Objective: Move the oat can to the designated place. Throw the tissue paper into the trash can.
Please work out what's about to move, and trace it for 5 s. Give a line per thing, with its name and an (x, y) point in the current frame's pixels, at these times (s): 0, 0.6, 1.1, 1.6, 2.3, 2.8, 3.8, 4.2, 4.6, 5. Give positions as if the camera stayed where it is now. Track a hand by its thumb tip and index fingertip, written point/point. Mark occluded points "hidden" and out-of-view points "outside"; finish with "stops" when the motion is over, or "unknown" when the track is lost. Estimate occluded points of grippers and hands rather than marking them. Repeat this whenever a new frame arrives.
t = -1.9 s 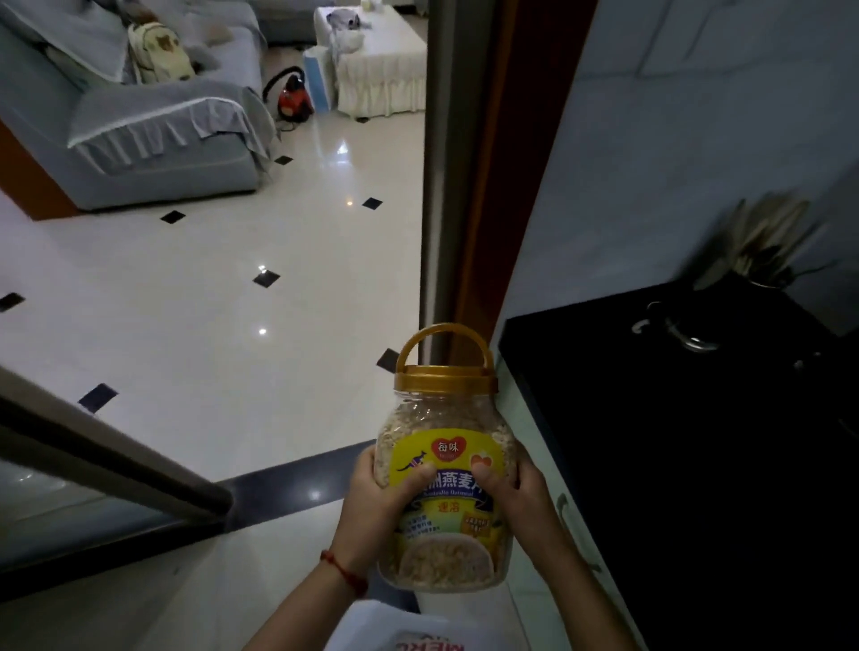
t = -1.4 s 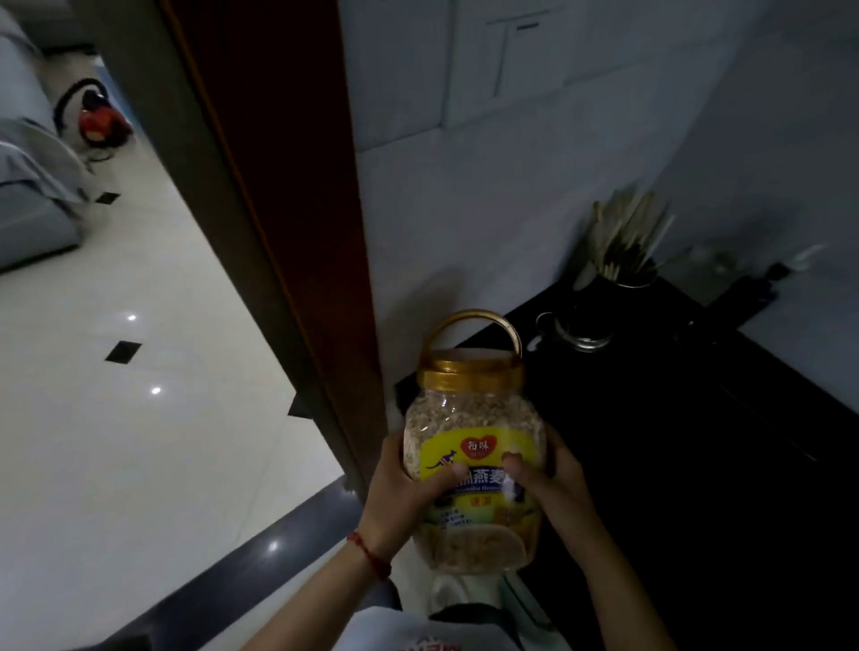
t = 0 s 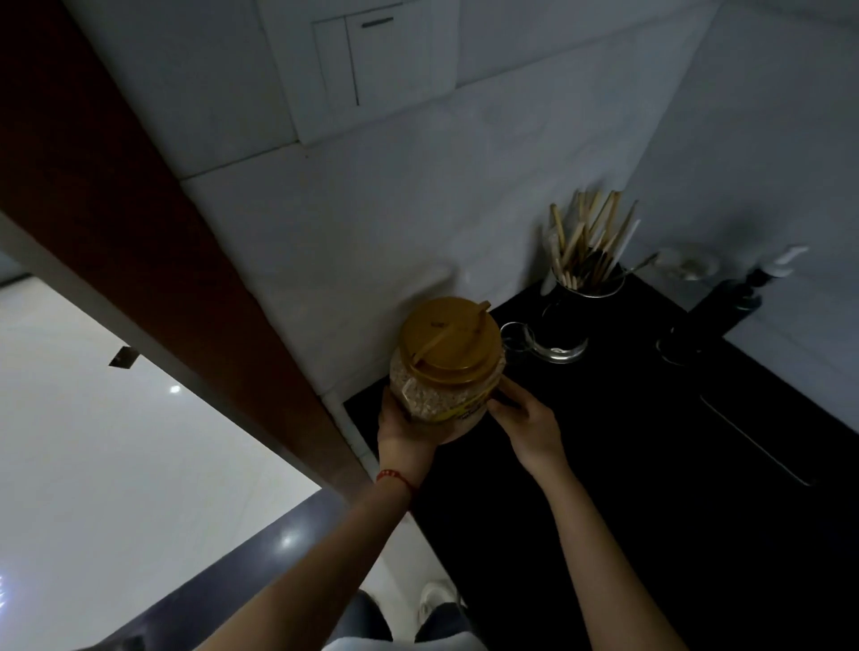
left hand: (468, 414)/(411, 374) (454, 544)/(464, 557) outside outside unknown
right hand: (486, 400)/(494, 376) (575, 648)/(573, 628) outside unknown

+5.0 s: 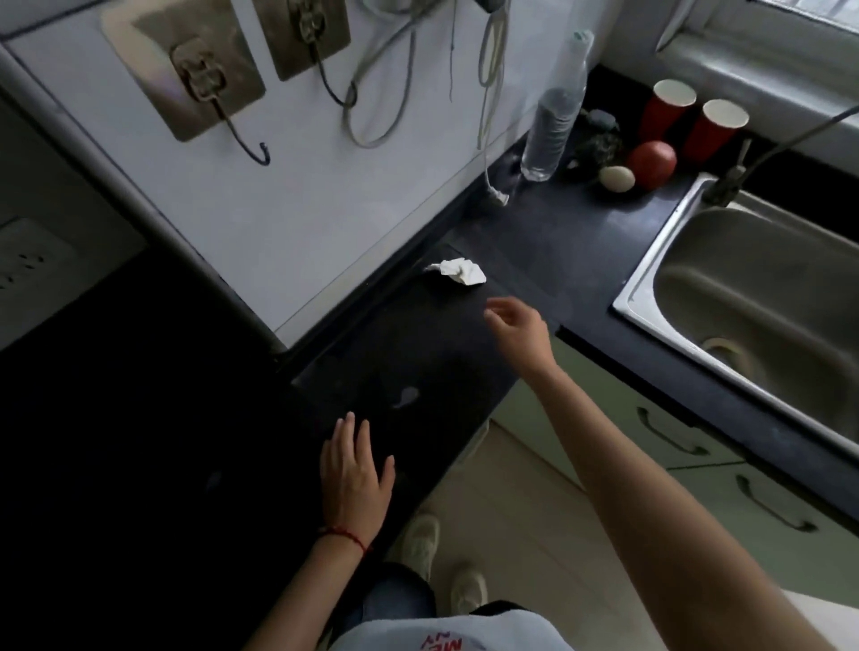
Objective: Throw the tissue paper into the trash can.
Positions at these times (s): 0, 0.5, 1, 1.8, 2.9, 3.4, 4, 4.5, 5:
crumpled white tissue: (460, 271) (446, 296) (519, 378) outside outside outside outside outside outside
left hand: (392, 465)/(368, 437) (391, 470)/(369, 430) (405, 468)/(399, 433) outside outside outside outside outside outside
right hand: (487, 311)/(486, 302) (467, 299)/(455, 286) (531, 392)/(531, 380) outside outside outside outside outside outside

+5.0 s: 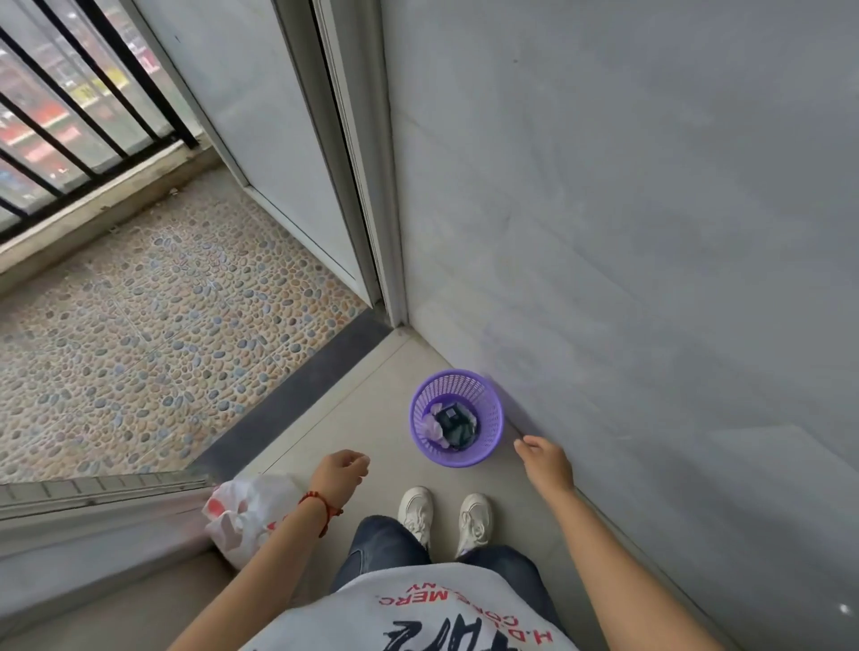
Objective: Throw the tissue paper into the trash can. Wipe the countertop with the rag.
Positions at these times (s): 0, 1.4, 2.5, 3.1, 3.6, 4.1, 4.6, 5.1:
left hand: (363, 455)/(366, 459) outside outside outside unknown
right hand: (517, 443)/(522, 443) outside outside outside unknown

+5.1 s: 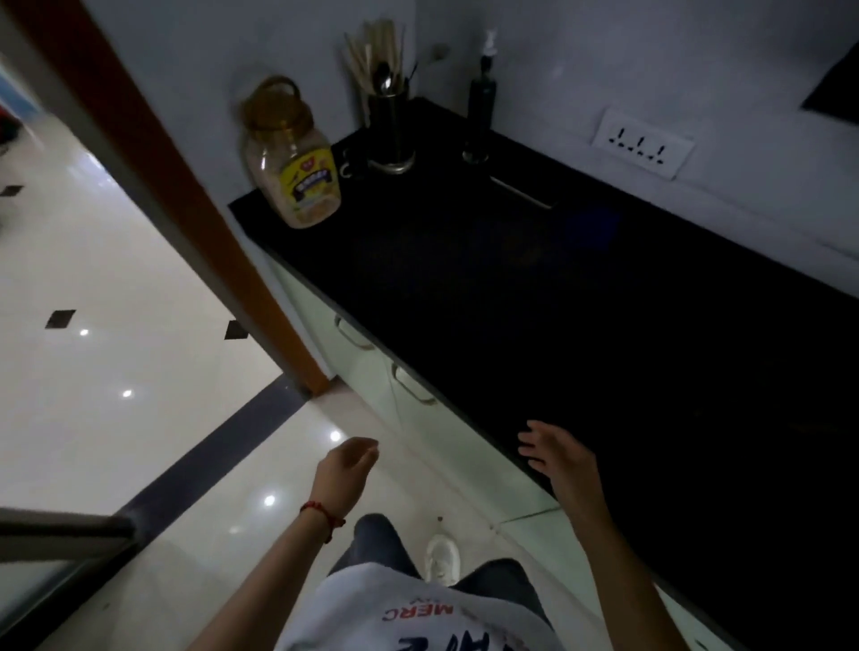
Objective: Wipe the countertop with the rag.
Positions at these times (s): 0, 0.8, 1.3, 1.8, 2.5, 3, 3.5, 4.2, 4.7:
dark blue rag: (591, 231) (591, 231) (588, 225) (580, 243) (661, 582) outside outside outside hidden
left hand: (372, 447)/(377, 442) (474, 314)/(469, 317) (470, 328)/(472, 312) (474, 311)/(471, 311) (552, 404)/(540, 396) outside outside outside outside
right hand: (524, 422)/(521, 426) (599, 267)/(603, 267) (589, 221)/(609, 233) (586, 244)/(606, 250) (667, 597)/(684, 603) outside outside outside unknown

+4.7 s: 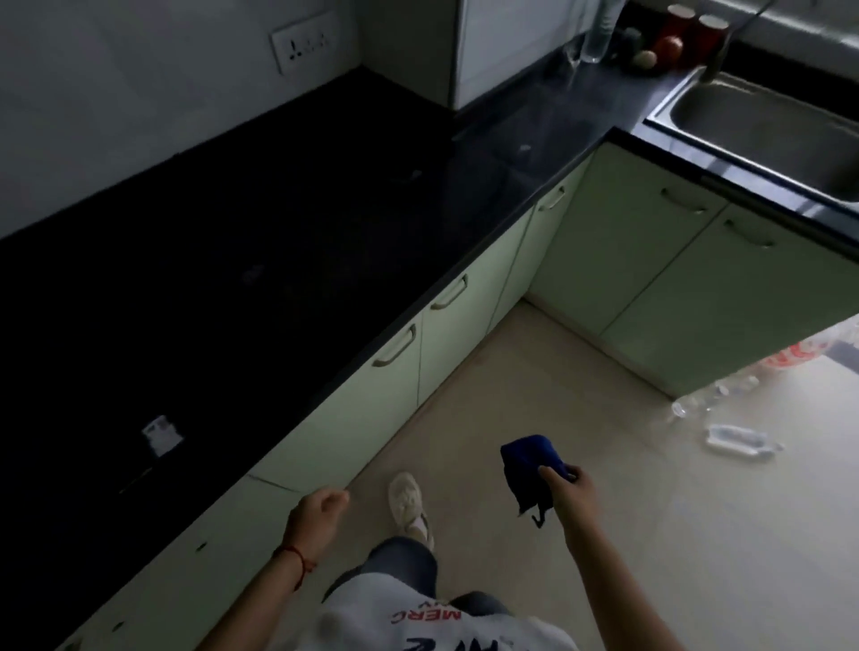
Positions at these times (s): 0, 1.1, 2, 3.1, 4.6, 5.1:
dark blue rag: (533, 471) (299, 254) (262, 258) (369, 208) (416, 148) (503, 142)
left hand: (349, 495)/(348, 510) (264, 334)/(252, 352) (260, 338)/(249, 352) (350, 284)/(339, 278) (401, 238)/(389, 249) (454, 231)/(445, 220)
right hand: (539, 466)/(550, 465) (300, 275)/(291, 242) (247, 304)/(226, 291) (374, 245)/(367, 221) (414, 182)/(406, 159) (501, 173)/(499, 157)

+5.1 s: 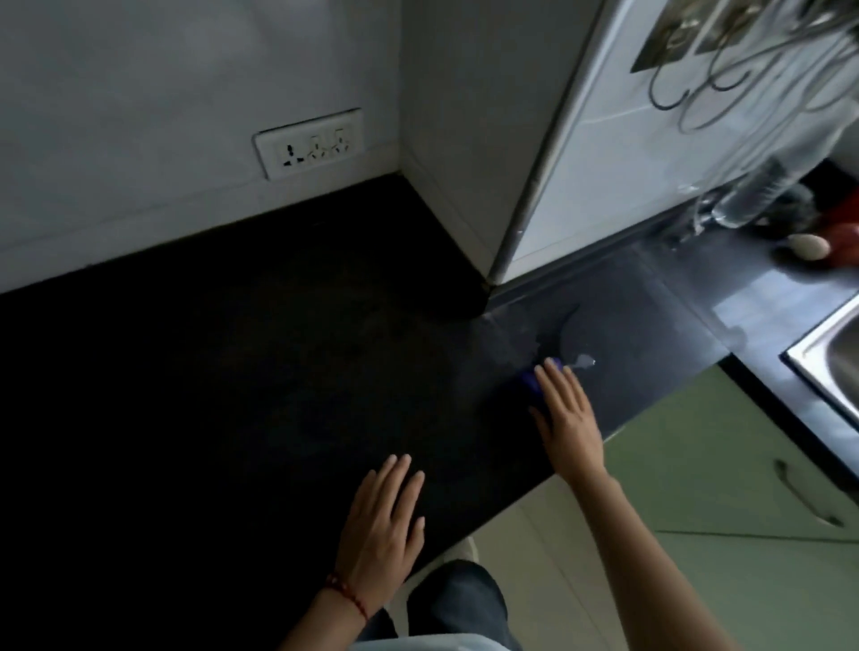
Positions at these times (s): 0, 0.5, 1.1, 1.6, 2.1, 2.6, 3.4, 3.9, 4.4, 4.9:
dark blue rag: (545, 381) (582, 342) (572, 342) (549, 353) (536, 359) (380, 523) outside outside hidden hidden
left hand: (419, 515)/(417, 476) (464, 478)/(451, 459) (466, 477)/(450, 460) (465, 478)/(450, 458) (462, 487)/(450, 473) outside outside outside unknown
right hand: (532, 405)/(540, 373) (568, 362)/(575, 331) (569, 367)/(562, 334) (538, 381)/(530, 344) (538, 403)/(536, 365) (390, 561)/(370, 517) outside outside unknown

